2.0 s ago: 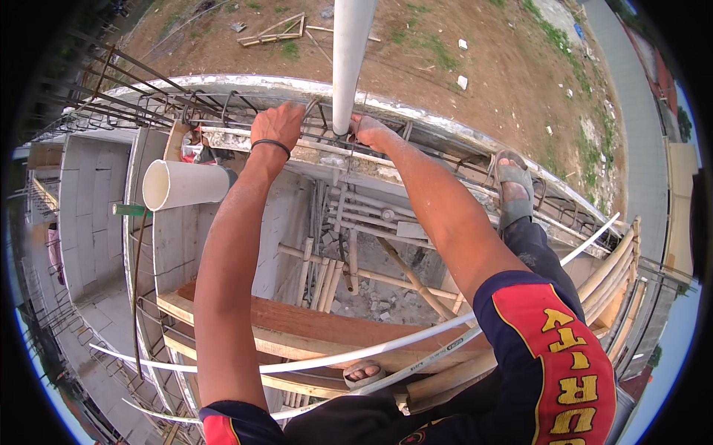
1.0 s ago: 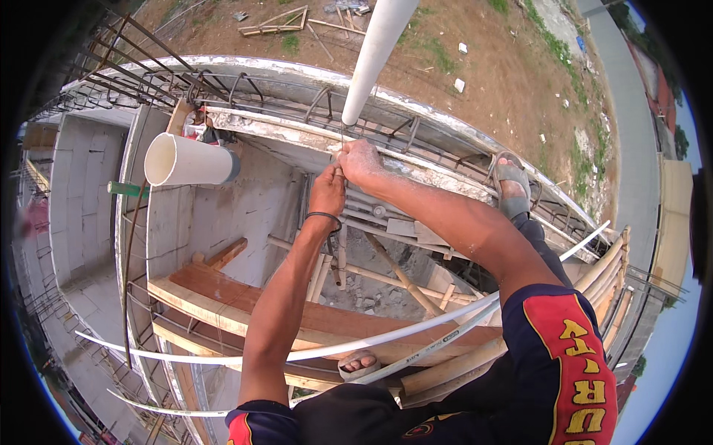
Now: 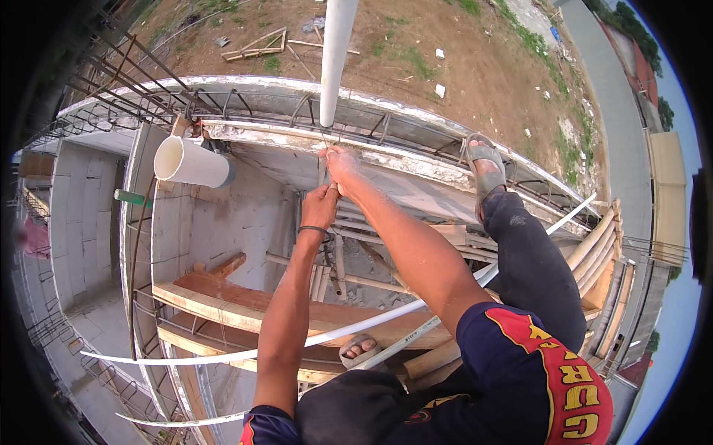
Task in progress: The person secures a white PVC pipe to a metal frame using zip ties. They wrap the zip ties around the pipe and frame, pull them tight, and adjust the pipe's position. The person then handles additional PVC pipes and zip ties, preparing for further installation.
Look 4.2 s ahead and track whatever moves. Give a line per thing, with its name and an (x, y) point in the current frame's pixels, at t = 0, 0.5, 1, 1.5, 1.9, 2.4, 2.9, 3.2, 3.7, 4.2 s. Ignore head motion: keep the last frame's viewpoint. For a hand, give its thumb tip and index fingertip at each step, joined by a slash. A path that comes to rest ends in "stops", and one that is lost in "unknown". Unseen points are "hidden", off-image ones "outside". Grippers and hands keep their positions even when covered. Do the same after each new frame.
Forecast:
thin dark wire tie: (334, 156) (334, 139) (323, 106) (327, 111) (313, 124) (331, 131) stops
left hand: (331, 189)/(334, 192) (317, 135)/(316, 137) (307, 116)/(312, 121) (311, 120)/(315, 127) (304, 121)/(300, 138) (314, 127)/(301, 145) (329, 134)/(321, 141) (337, 135)/(328, 141) (329, 137)/(326, 133) (330, 148)/(327, 140)
right hand: (328, 155)/(321, 159) (354, 151)/(355, 153) (333, 112)/(331, 115) (337, 117)/(336, 116) (328, 126)/(330, 124) (348, 134)/(346, 134) (328, 141)/(334, 140) (333, 141)/(338, 139) (332, 138)/(341, 143) (331, 134)/(335, 139)

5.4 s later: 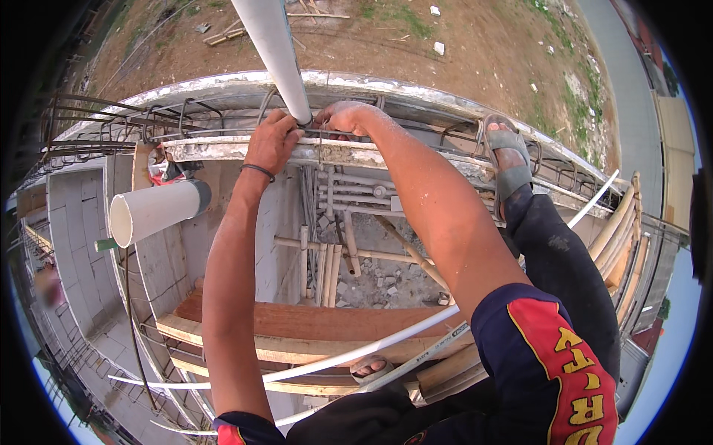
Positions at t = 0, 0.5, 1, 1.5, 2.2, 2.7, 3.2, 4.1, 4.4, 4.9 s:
long narrow white PVC pipe: (280, 58) (280, 58) (280, 58) (283, 73) (279, 61) (270, 64) stops
left hand: (294, 133)/(290, 130) (297, 127)/(290, 127) (294, 138)/(291, 135) (321, 57)/(309, 54) (264, 65)/(298, 60) (291, 88)/(303, 97) (315, 86)/(314, 102) (310, 91)/(304, 96) (309, 90)/(303, 95) (301, 92)/(300, 95)
right hand: (319, 134)/(314, 133) (323, 132)/(315, 125) (324, 129)/(323, 126) (321, 132)/(330, 126) (315, 128)/(336, 119) (329, 121)/(339, 119) (312, 116)/(338, 119) (331, 124)/(335, 124) (327, 124)/(323, 126) (340, 117)/(341, 118)

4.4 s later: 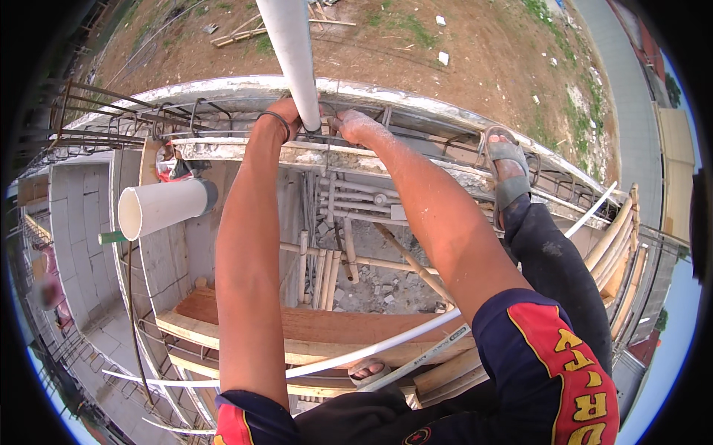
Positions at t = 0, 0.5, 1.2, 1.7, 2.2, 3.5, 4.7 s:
left hand: (322, 95)/(315, 100) (313, 96)/(311, 100) (300, 99)/(308, 99) (299, 107)/(301, 105) (298, 114)/(295, 116) (305, 136)/(299, 121) (299, 114)/(295, 115)
right hand: (337, 129)/(332, 131) (350, 124)/(351, 124) (344, 122)/(339, 113) (355, 120)/(357, 121) (349, 125)/(351, 125) (339, 129)/(337, 130) (315, 138)/(320, 137)

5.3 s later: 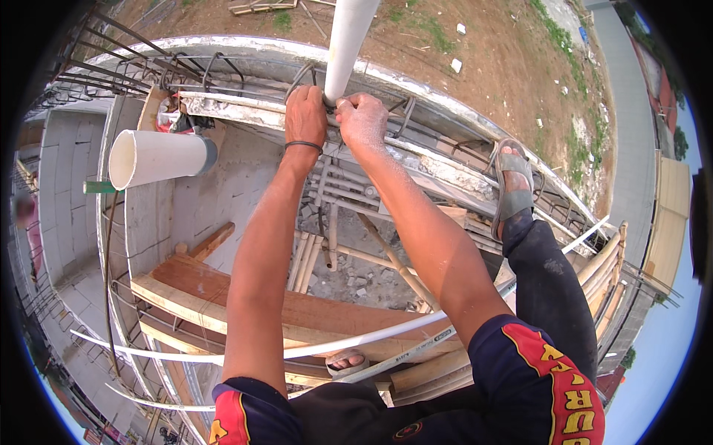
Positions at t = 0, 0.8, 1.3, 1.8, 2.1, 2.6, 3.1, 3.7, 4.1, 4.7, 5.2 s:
thin dark wire tie: (331, 108) (334, 108) (335, 107) (337, 108) (336, 108) (335, 111) (337, 108) (331, 116) (335, 120) (324, 107) (317, 114)
left hand: (319, 99)/(316, 101) (320, 85)/(317, 85) (325, 101)/(318, 95) (330, 113)/(316, 101) (331, 112)/(316, 102) (317, 97)/(316, 94) (308, 92)/(312, 90) (336, 135)/(337, 130) (336, 136)/(340, 125) (306, 102)/(319, 92) (306, 118)/(313, 111)
right hand: (339, 105)/(341, 109) (352, 102)/(348, 95) (353, 88)/(352, 85) (346, 114)/(341, 109) (347, 110)/(346, 111) (355, 102)/(352, 106) (365, 89)/(366, 82) (330, 126)/(344, 105) (346, 130)/(348, 131) (328, 117)/(333, 116) (320, 119)/(324, 112)

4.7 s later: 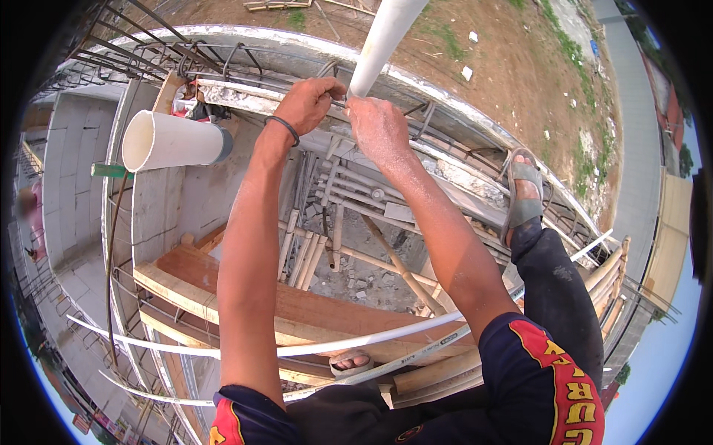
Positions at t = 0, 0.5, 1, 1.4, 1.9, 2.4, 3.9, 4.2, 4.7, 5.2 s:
left hand: (327, 97)/(341, 89) (326, 114)/(334, 107) (325, 92)/(329, 95) (328, 95)/(328, 103) (329, 99)/(328, 104) (333, 100)/(338, 106) (327, 94)/(329, 94) (322, 84)/(321, 84) (325, 75)/(325, 71) (325, 65)/(326, 62)
right hand: (349, 114)/(354, 114) (341, 116)/(345, 109) (345, 119)/(346, 113) (344, 115)/(340, 112) (334, 115)/(337, 113) (346, 119)/(338, 116) (346, 119)/(347, 115) (345, 118)/(346, 115) (339, 116)/(337, 113) (325, 123)/(334, 113)

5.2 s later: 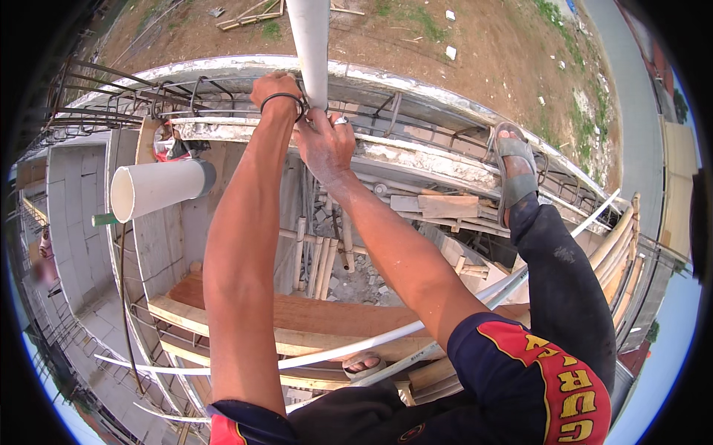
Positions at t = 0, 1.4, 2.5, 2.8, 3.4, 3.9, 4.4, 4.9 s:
thin dark wire tie: (304, 106) (330, 128) (316, 118) (315, 117) (332, 114) (332, 112) stops
left hand: (289, 79)/(290, 75) (330, 139)/(332, 130) (298, 122)/(305, 114) (306, 120)/(302, 116) (325, 117)/(321, 113) (315, 116)/(306, 109) (325, 118)/(309, 111) (323, 117)/(312, 112)
right hand: (298, 137)/(303, 126) (340, 143)/(335, 135) (326, 119)/(331, 114) (323, 122)/(328, 121) (339, 122)/(336, 119) (356, 108)/(359, 111) (344, 85)/(337, 99) (330, 78)/(330, 99)

